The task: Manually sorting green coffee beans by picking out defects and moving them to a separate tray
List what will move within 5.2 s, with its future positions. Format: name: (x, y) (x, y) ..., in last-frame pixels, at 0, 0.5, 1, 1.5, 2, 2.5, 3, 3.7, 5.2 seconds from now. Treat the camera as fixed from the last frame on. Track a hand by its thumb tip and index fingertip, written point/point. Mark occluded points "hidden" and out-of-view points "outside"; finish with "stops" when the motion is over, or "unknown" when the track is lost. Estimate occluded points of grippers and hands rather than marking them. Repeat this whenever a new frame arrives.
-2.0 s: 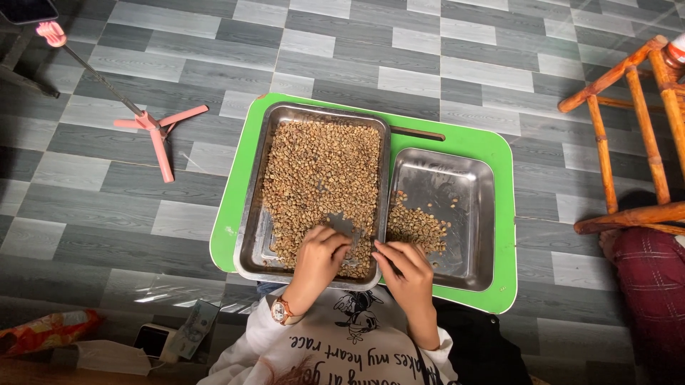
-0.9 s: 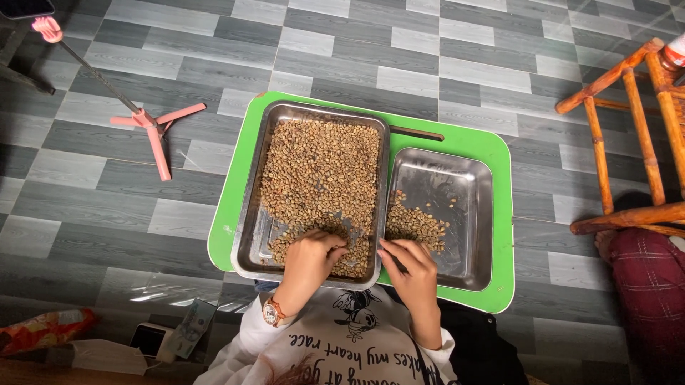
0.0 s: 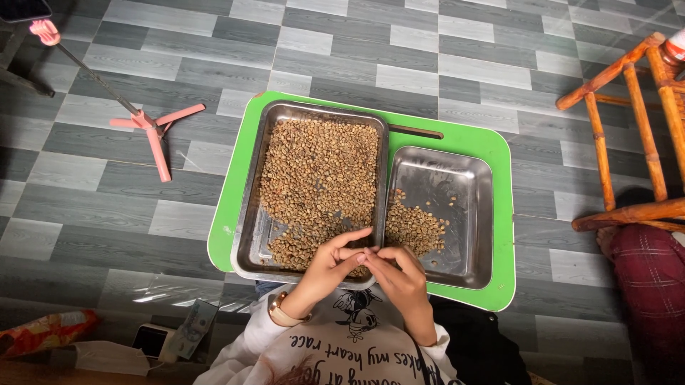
left hand: (365, 256)/(372, 227) (368, 268)/(374, 222) (342, 256)/(347, 237) (353, 249)/(357, 239) (360, 260)/(365, 244) (357, 258)/(370, 228) (342, 245)/(342, 249) (345, 250)/(344, 240) (343, 249)/(344, 247)
right hand: (365, 256)/(363, 251) (365, 260)/(366, 248) (412, 237)/(420, 226) (387, 246)/(389, 239) (363, 258)/(360, 254) (366, 257)/(365, 258) (410, 239)/(412, 232) (366, 259)/(365, 253) (394, 244)/(400, 238)

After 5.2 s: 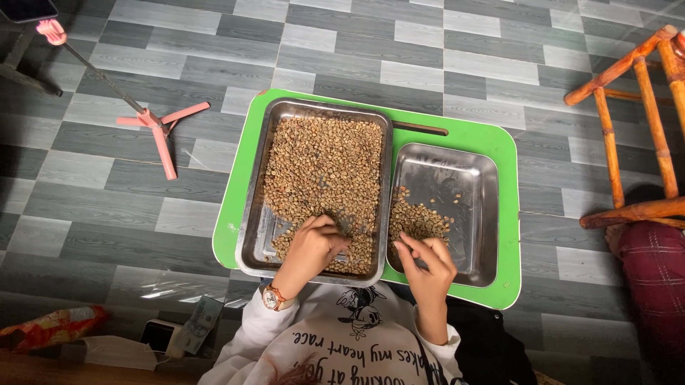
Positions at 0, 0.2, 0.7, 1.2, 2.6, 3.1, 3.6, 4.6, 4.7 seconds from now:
left hand: (347, 246)/(347, 245) (347, 247)/(349, 244) (363, 265)/(370, 255) (362, 258)/(375, 224) (366, 249)/(372, 228) (359, 245)/(363, 238) (366, 249)/(365, 241) (357, 251)/(359, 241) (356, 248)/(360, 243)
right hand: (397, 242)/(403, 236) (393, 244)/(396, 238) (364, 261)/(363, 252) (376, 252)/(376, 249) (371, 247)/(371, 242) (431, 229)/(431, 226) (370, 249)/(368, 242) (436, 230)/(441, 223) (433, 232)/(435, 227)

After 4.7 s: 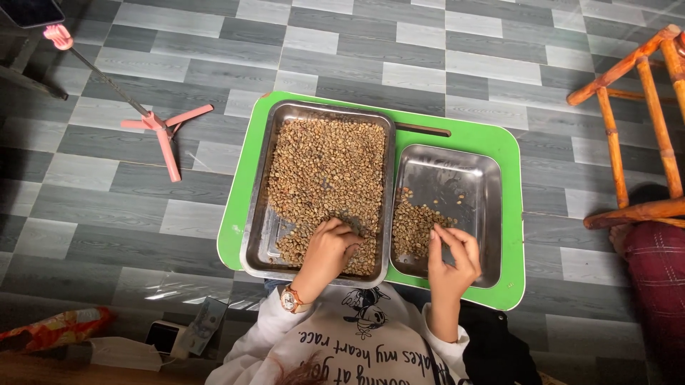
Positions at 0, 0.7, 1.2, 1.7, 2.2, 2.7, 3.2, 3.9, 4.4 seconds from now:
left hand: (358, 248)/(361, 243) (365, 261)/(365, 245) (324, 230)/(320, 205) (308, 220)/(321, 218) (369, 263)/(364, 240) (360, 281)/(367, 257) (275, 222)/(268, 199) (313, 188)/(309, 152) (315, 227)/(325, 225)
right hand: (434, 232)/(436, 227) (361, 262)/(359, 257) (418, 237)/(420, 235) (422, 237)/(423, 232) (373, 263)/(371, 255) (386, 254)/(384, 254) (425, 239)/(438, 223) (419, 237)/(427, 223) (404, 246)/(407, 234)

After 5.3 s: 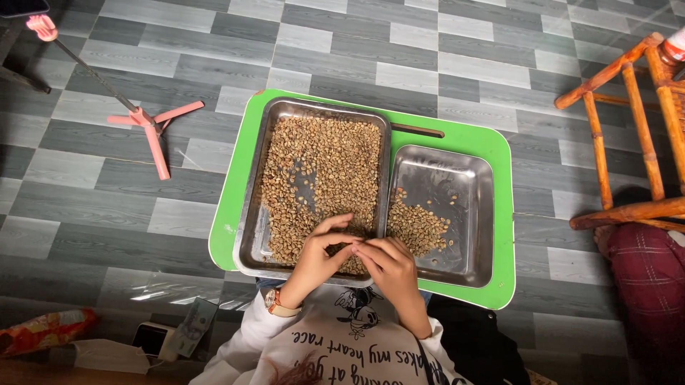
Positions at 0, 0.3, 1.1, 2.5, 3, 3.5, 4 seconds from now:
right hand: (359, 250)/(354, 244) (362, 247)/(360, 245) (382, 241)/(382, 237) (375, 245)/(373, 241) (359, 255)/(356, 249) (399, 238)/(398, 232) (371, 249)/(369, 241)

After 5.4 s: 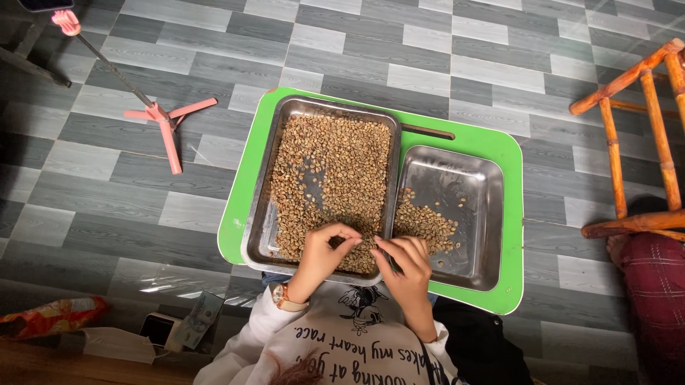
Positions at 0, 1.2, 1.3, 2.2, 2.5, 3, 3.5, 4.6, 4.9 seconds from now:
left hand: (360, 241)/(360, 238) (356, 240)/(361, 227) (353, 235)/(358, 224) (355, 237)/(354, 242) (359, 260)/(355, 246) (359, 255)/(366, 231) (346, 239)/(344, 237) (355, 242)/(355, 228) (358, 233)/(360, 229)
right hand: (374, 247)/(376, 238) (387, 250)/(387, 250) (411, 244)/(415, 243) (385, 241)/(384, 236) (367, 261)/(370, 251) (380, 259)/(382, 256) (422, 241)/(424, 235) (456, 237)/(465, 229) (414, 240)/(415, 233)

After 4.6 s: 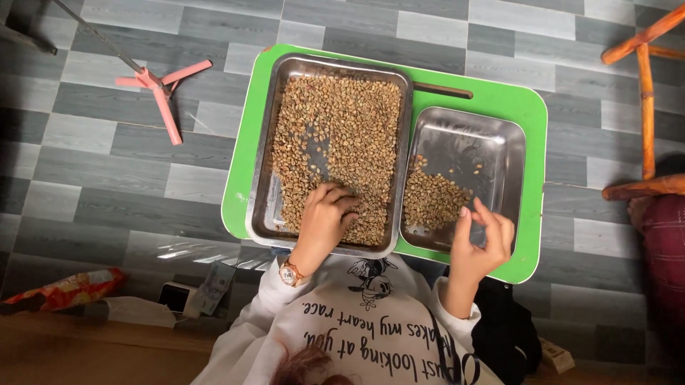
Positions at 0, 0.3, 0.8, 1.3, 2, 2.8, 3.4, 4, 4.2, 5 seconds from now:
left hand: (357, 215)/(357, 199) (360, 205)/(362, 201) (372, 228)/(368, 216) (385, 245)/(390, 215) (353, 207)/(354, 208) (363, 222)/(366, 209) (368, 226)/(371, 207) (365, 222)/(371, 203) (364, 215)/(366, 211) (368, 224)/(375, 207)
right hand: (466, 208)/(476, 200) (421, 212)/(422, 205) (369, 224)/(372, 215) (390, 219)/(390, 216) (429, 204)/(437, 195) (439, 200)/(449, 190) (365, 224)/(364, 218) (429, 204)/(441, 198) (408, 209)/(414, 203) (419, 209)/(422, 207)

